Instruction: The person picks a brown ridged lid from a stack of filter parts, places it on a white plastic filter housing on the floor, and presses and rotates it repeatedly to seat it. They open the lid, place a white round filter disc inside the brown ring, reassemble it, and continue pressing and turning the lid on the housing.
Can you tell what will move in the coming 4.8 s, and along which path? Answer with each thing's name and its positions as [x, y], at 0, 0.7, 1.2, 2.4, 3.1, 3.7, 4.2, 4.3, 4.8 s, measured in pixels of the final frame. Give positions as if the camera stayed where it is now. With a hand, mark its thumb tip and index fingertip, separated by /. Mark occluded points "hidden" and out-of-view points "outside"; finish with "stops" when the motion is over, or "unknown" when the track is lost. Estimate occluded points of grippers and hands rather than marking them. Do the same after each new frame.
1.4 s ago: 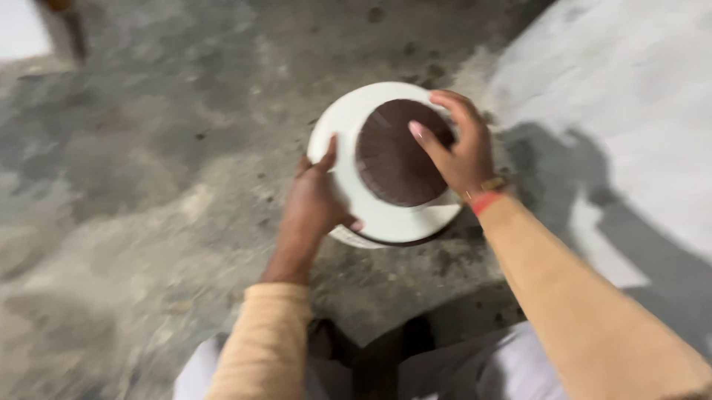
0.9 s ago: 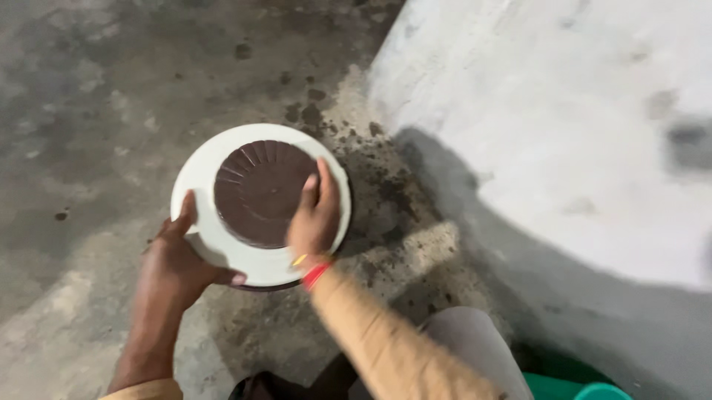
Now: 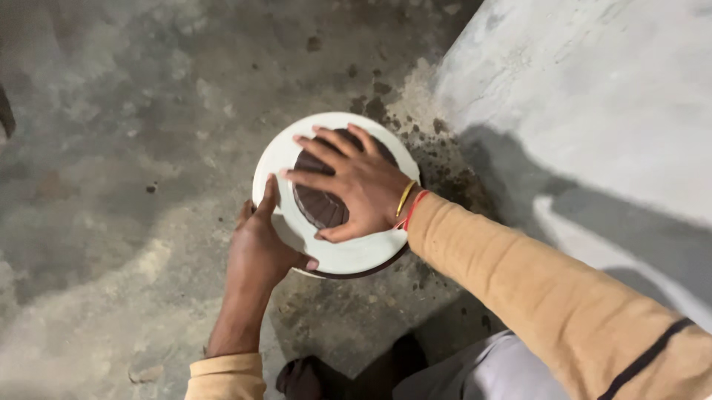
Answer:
brown ridged round lid with white underside: [343, 180] [349, 178] [348, 176] [357, 173] [345, 170] [342, 180] stops
left hand: [314, 272]/[267, 171] [322, 262]/[275, 168] [307, 242]/[274, 166] [313, 248]/[280, 166] [311, 233]/[267, 161] [323, 190]/[267, 207] [317, 203]/[261, 216] [316, 204]/[262, 218] [322, 197]/[257, 178]
right hand: [323, 239]/[283, 177] [359, 239]/[314, 155] [326, 222]/[313, 141] [396, 225]/[333, 127] [338, 227]/[310, 155] [372, 184]/[372, 182] [345, 215]/[381, 145] [349, 215]/[380, 149] [332, 230]/[387, 140]

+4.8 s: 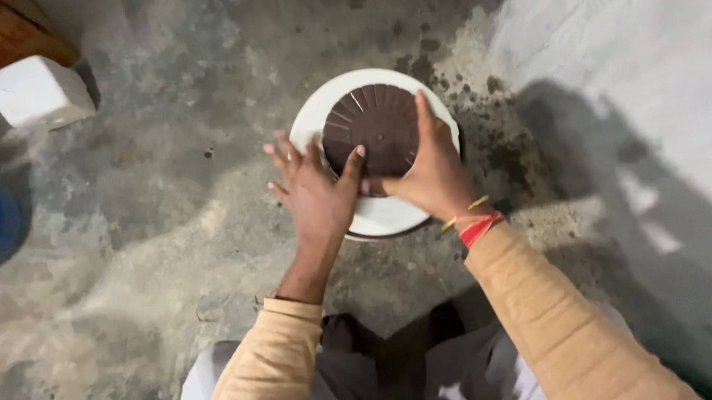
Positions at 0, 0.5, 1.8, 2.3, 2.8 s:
brown ridged round lid with white underside: [376, 139] [384, 138] [390, 115] [316, 151] [365, 124]
left hand: [360, 155]/[298, 136] [357, 151]/[324, 129] [322, 119]/[324, 112] [228, 117]/[302, 94] [302, 116]/[310, 100]
right hand: [370, 188]/[429, 93] [375, 174]/[430, 77] [423, 106]/[417, 90] [329, 228]/[317, 154] [371, 161]/[412, 108]

